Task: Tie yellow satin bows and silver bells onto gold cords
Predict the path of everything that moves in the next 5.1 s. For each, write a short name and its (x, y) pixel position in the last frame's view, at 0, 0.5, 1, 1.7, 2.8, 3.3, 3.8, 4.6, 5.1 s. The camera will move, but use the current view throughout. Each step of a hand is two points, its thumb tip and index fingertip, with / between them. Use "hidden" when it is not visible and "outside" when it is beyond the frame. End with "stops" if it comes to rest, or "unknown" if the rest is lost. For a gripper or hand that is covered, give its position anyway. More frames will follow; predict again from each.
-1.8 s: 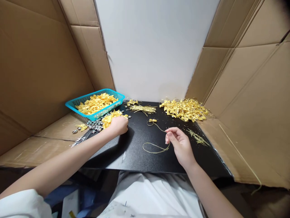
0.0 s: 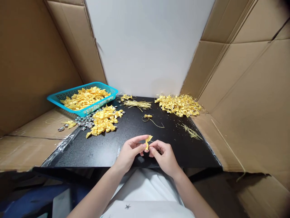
yellow satin bow: (148, 142) (148, 143) (144, 143) (148, 143) (148, 146) (148, 146) (148, 148) (150, 146) (150, 150)
long gold cord: hidden hidden (150, 145) hidden (156, 144) (156, 144) (157, 146) (156, 147) (153, 145)
left hand: (148, 145)/(148, 137) (148, 146)/(148, 137) (146, 144)/(142, 147) (149, 148)/(148, 141) (146, 149)/(147, 140) (147, 150)/(148, 141) (147, 152)/(149, 143) (151, 147)/(151, 139) (154, 149)/(155, 140)
right hand: (151, 148)/(148, 152) (152, 147)/(149, 151) (154, 146)/(151, 148) (152, 147)/(150, 150) (152, 150)/(150, 155) (152, 151)/(150, 155) (152, 150)/(150, 154) (156, 146)/(154, 145) (152, 145)/(150, 147)

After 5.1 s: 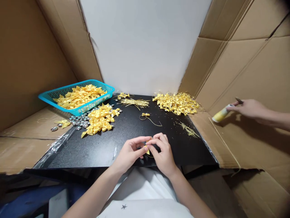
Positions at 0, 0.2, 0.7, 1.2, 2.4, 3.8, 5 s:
yellow satin bow: (148, 149) (148, 148) (149, 119) (149, 126) (142, 128) (136, 125) (136, 125)
long gold cord: (150, 144) (149, 143) (147, 141) (145, 135) (169, 118) (161, 132) (156, 135)
left hand: (150, 148)/(152, 139) (151, 147)/(153, 139) (151, 121)/(154, 113) (148, 130)/(153, 122) (143, 131)/(146, 128) (122, 112)/(121, 113) (150, 126)/(147, 123)
right hand: (149, 144)/(146, 146) (150, 142)/(147, 146) (148, 117)/(146, 117) (163, 105)/(162, 108) (203, 104)/(204, 104) (177, 106)/(181, 106) (148, 127)/(149, 127)

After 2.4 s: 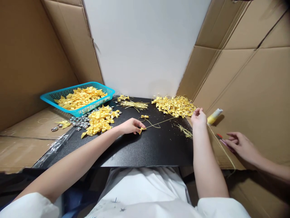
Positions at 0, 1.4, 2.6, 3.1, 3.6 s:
long gold cord: (168, 120) (159, 133) (155, 136) stops
left hand: (142, 132)/(145, 129) (122, 114)/(121, 115) (149, 127)/(146, 124) (148, 125)/(151, 123) (148, 122)/(148, 124)
right hand: (200, 107)/(201, 107) (175, 108)/(178, 108) (147, 128)/(148, 128) (147, 128)/(148, 127) (145, 131)/(146, 127)

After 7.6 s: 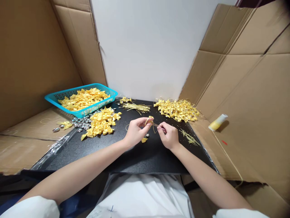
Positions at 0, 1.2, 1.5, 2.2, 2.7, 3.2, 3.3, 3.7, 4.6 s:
yellow bow with tied gold cord loop: (150, 121) (151, 121) (150, 121) (154, 122) (156, 127) (153, 125) (153, 125) (154, 128) (156, 128)
pink thread snips: (160, 127) (161, 127) (162, 126) (162, 124) (162, 125) (163, 125) (163, 126) (168, 122) (166, 134)
left hand: (153, 124)/(153, 121) (153, 125)/(154, 122) (153, 125)/(154, 122) (153, 123)/(153, 120) (155, 127)/(153, 125) (151, 126)/(151, 126) (151, 127)/(153, 126) (155, 132)/(155, 128) (157, 133)/(156, 129)
right hand: (158, 127)/(159, 132) (158, 126)/(158, 130) (160, 125)/(160, 131) (161, 125)/(162, 126) (155, 129)/(154, 127) (161, 128)/(163, 126) (163, 127)/(164, 128) (169, 126)/(168, 125) (165, 136)/(165, 134)

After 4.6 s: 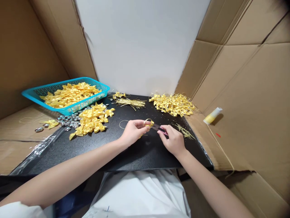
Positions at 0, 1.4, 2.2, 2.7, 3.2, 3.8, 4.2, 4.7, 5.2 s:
yellow bow with tied gold cord loop: (150, 124) (151, 126) (155, 124) (156, 123) (155, 124) (154, 124) (155, 124) (156, 125) (158, 129)
pink thread snips: (160, 130) (161, 130) (164, 129) (164, 129) (164, 129) (164, 129) (164, 129) (167, 128) (169, 127)
left hand: (152, 129)/(151, 125) (152, 130)/(152, 127) (154, 129)/(154, 125) (153, 128)/(153, 127) (153, 128)/(152, 129) (152, 129)/(152, 129) (152, 129)/(152, 129) (153, 129)/(152, 130) (156, 132)/(155, 133)
right hand: (160, 131)/(160, 129) (160, 130)/(160, 131) (164, 131)/(162, 131) (165, 130)/(162, 131) (163, 130)/(161, 131) (162, 129)/(161, 132) (162, 129)/(161, 133) (169, 124)/(166, 128) (161, 129)/(160, 131)

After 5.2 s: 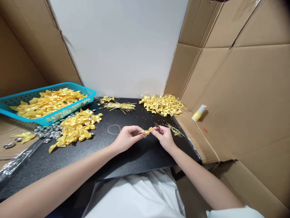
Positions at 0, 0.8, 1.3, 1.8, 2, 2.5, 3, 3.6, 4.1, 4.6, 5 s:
yellow bow with tied gold cord loop: (148, 131) (169, 115) (156, 123) (153, 126) (156, 133) hidden hidden hidden hidden hidden hidden
pink thread snips: (158, 128) (181, 113) (171, 117) (170, 119) (166, 124) (189, 101) (183, 96) (142, 138) (166, 125) (151, 119) (183, 121)
left hand: (146, 134)/(145, 135) (141, 131)/(140, 130) (142, 130)/(141, 133) (142, 131)/(140, 134) (142, 131)/(140, 134) (141, 132)/(139, 135) (138, 128)/(136, 131) (131, 127)/(129, 128) (131, 128)/(129, 129) (127, 125)/(126, 127) (129, 126)/(127, 127)
right hand: (151, 130)/(150, 132) (171, 114)/(172, 117) (161, 122)/(161, 125) (158, 125)/(158, 128) (158, 130)/(161, 133) (183, 103)/(185, 105) (176, 98)/(177, 101) (136, 147)/(140, 143) (163, 129)/(167, 129) (150, 121)/(152, 121) (182, 123)/(184, 124)

